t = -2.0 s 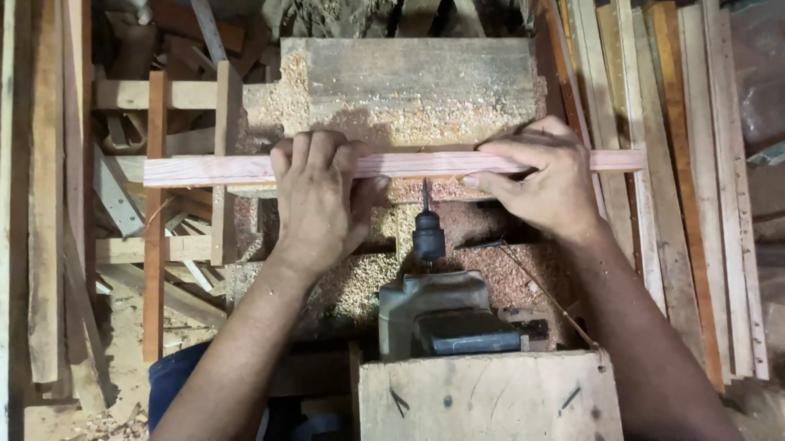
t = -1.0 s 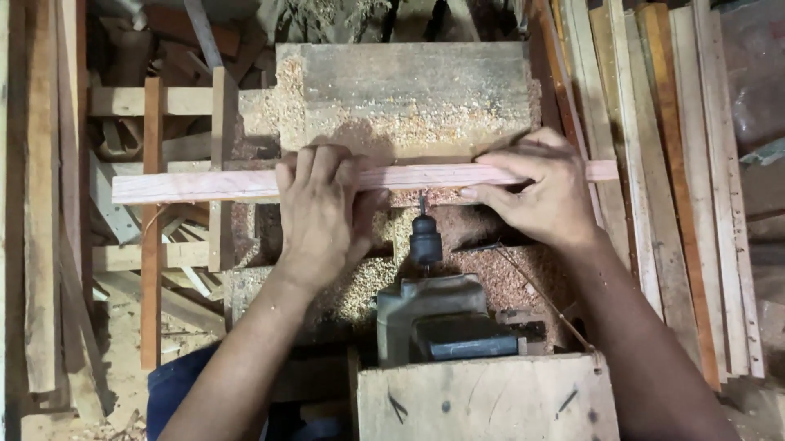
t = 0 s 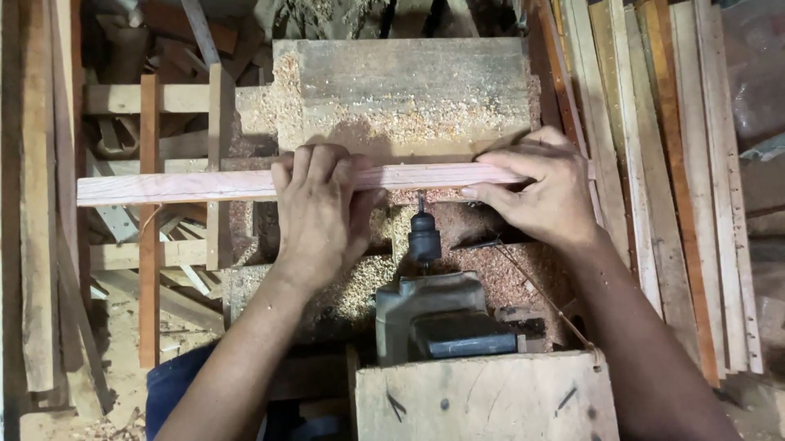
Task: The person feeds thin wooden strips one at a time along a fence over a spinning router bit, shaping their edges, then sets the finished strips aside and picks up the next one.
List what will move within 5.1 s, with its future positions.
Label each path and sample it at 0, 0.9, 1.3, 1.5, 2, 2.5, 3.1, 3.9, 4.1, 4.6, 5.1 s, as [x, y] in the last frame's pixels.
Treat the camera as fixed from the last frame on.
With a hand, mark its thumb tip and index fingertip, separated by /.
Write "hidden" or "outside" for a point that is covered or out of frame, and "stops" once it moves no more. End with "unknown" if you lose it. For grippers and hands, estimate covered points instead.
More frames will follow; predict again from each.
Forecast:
pinkish wooden strip: [335, 180] [228, 177] [231, 179] [230, 181] [207, 179] [194, 181] [188, 182] [242, 181] [279, 174] outside outside
left hand: [376, 194]/[362, 173] [391, 185]/[379, 159] [383, 186]/[376, 165] [378, 188]/[375, 169] [392, 187]/[380, 165] [366, 184]/[362, 165] [387, 183]/[381, 163] [302, 191]/[311, 159] [395, 198]/[411, 166] [658, 260]/[687, 212] [743, 297]/[744, 259]
right hand: [469, 189]/[480, 161] [464, 180]/[461, 155] [463, 185]/[462, 160] [461, 187]/[461, 162] [453, 181]/[451, 157] [451, 175]/[448, 151] [442, 182]/[439, 159] [502, 180]/[511, 124] [496, 228]/[490, 171] [676, 304]/[694, 276] [709, 263]/[719, 252]

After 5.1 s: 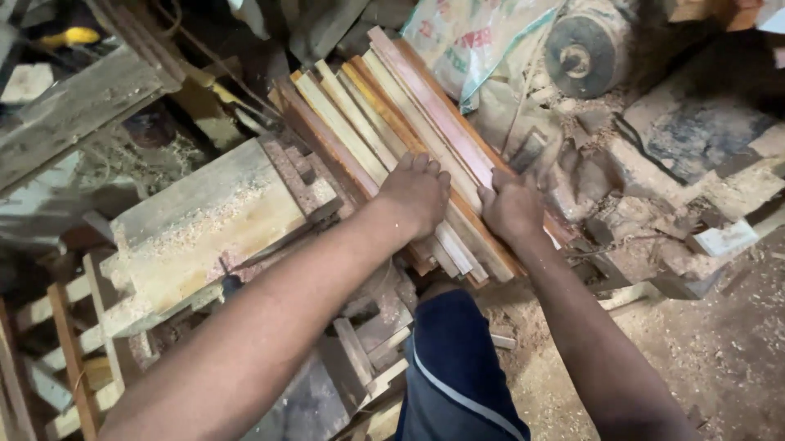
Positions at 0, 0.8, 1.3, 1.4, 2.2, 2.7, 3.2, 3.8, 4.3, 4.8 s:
pinkish wooden strip: [438, 113] hidden hidden hidden hidden hidden [130, 289] stops
pale yellow wooden strip: outside outside outside outside outside [55, 341] [173, 265] [208, 246] [219, 241] [221, 225]
left hand: [445, 214]/[442, 189] [55, 420]/[24, 420] outside outside outside outside [13, 407]/[1, 387] [34, 382]/[30, 366] [24, 391]/[34, 367] [87, 378]/[60, 356]
right hand: [480, 193]/[490, 180] [49, 384]/[1, 371] outside outside outside outside [117, 341]/[92, 331] [194, 234]/[191, 231] [231, 212]/[268, 220] [196, 211]/[234, 203]

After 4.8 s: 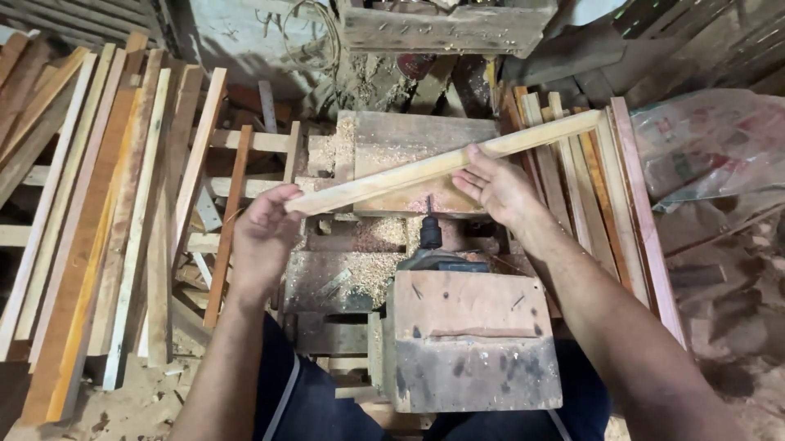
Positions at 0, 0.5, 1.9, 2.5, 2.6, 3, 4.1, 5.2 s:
pale yellow wooden strip: [444, 164] [459, 87] [550, 184] [546, 191] [547, 191] [545, 193] [559, 191] [559, 193]
left hand: [300, 216]/[297, 185] [345, 209]/[349, 184] [404, 200]/[411, 180] [411, 200]/[423, 179] [413, 200]/[423, 177] [416, 200]/[424, 180] [411, 201]/[425, 178] [416, 205]/[419, 187]
right hand: [467, 144]/[470, 155] [492, 36]/outside [471, 203]/[472, 181] [474, 204]/[476, 179] [476, 204]/[477, 180] [473, 204]/[477, 181] [470, 201]/[475, 179] [471, 211]/[477, 185]

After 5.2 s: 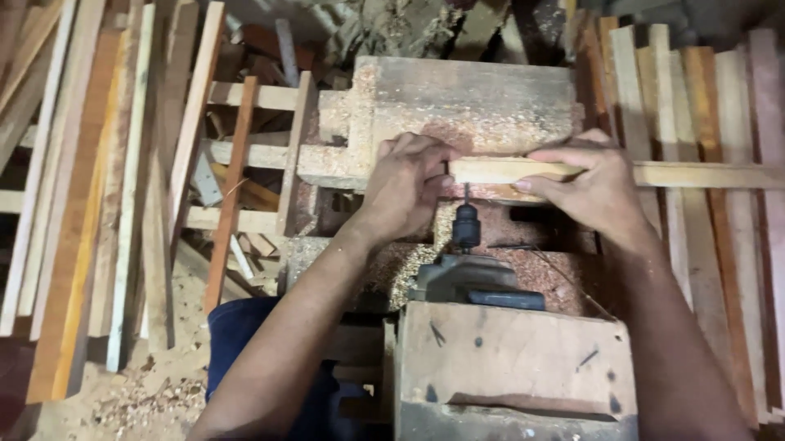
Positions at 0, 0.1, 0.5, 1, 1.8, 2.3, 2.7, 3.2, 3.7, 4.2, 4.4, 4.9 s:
pale yellow wooden strip: [656, 174] [656, 176] [647, 171] [644, 171] [615, 166] [616, 168] [611, 171] [576, 164] [548, 164] [518, 163] [513, 164] [509, 167]
left hand: [449, 184]/[455, 161] [436, 180]/[462, 159] [446, 179]/[449, 152] [442, 178]/[446, 156] [425, 181]/[430, 153] [422, 178]/[427, 158] [421, 183]/[426, 164] [401, 181]/[408, 151] [400, 174]/[399, 150] [414, 178]/[410, 150] [420, 180]/[419, 148] [418, 179]/[418, 152]
right hand: [523, 193]/[536, 158] [529, 188]/[536, 156] [507, 183]/[520, 154] [502, 182]/[514, 155] [526, 185]/[540, 150] [523, 186]/[537, 154] [524, 188]/[533, 160] [543, 185]/[556, 154] [547, 187]/[562, 154] [537, 186]/[553, 152] [537, 184]/[551, 154] [532, 187]/[547, 158]

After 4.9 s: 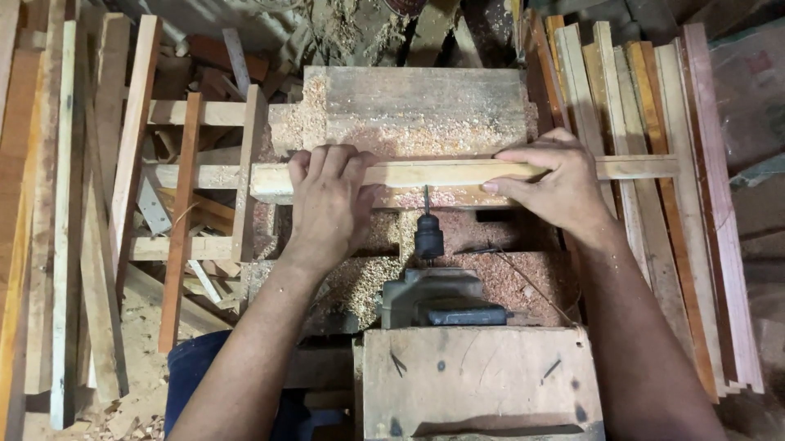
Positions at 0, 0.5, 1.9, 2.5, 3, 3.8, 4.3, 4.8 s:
pale yellow wooden strip: [465, 173] [464, 179] [422, 173] [404, 172] [399, 175] [378, 172] stops
left hand: [375, 190]/[372, 164] [373, 200]/[368, 174] [358, 191]/[356, 165] [390, 191]/[383, 160] [385, 194]/[380, 165] [365, 194]/[372, 169] [317, 190]/[308, 152] [321, 184]/[318, 157]
right hand: [489, 190]/[502, 161] [490, 196]/[501, 168] [482, 187]/[493, 159] [466, 190]/[476, 161] [463, 192]/[474, 165] [478, 190]/[489, 161] [483, 186]/[494, 151] [505, 184]/[514, 150]

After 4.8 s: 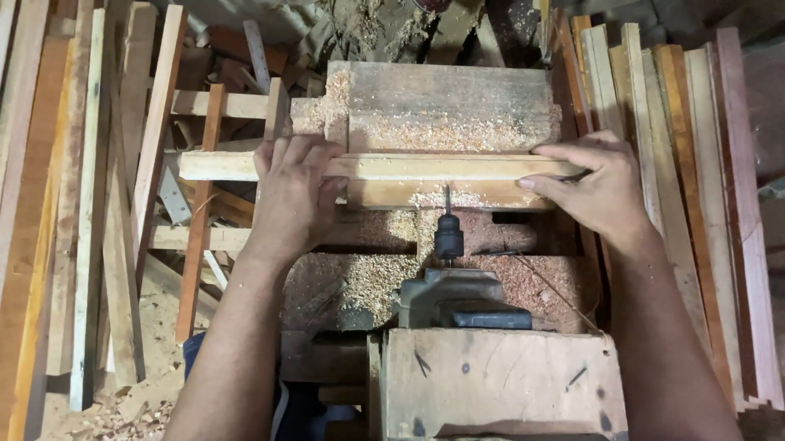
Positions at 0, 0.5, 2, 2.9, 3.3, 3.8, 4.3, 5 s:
pale yellow wooden strip: [402, 167] [390, 166] [380, 165] [370, 170] [364, 169] [390, 167] [386, 168] [380, 168]
left hand: [340, 181]/[339, 153] [368, 184]/[365, 157] [349, 183]/[342, 142] [397, 188]/[391, 160] [395, 180]/[390, 156] [336, 183]/[326, 133] [372, 179]/[356, 149] [402, 187]/[394, 156]
right hand: [525, 186]/[536, 151] [520, 184]/[533, 151] [513, 187]/[526, 156] [519, 191]/[530, 161] [549, 171]/[563, 132] [516, 187]/[523, 155] [515, 188]/[522, 154] [509, 187]/[520, 160]

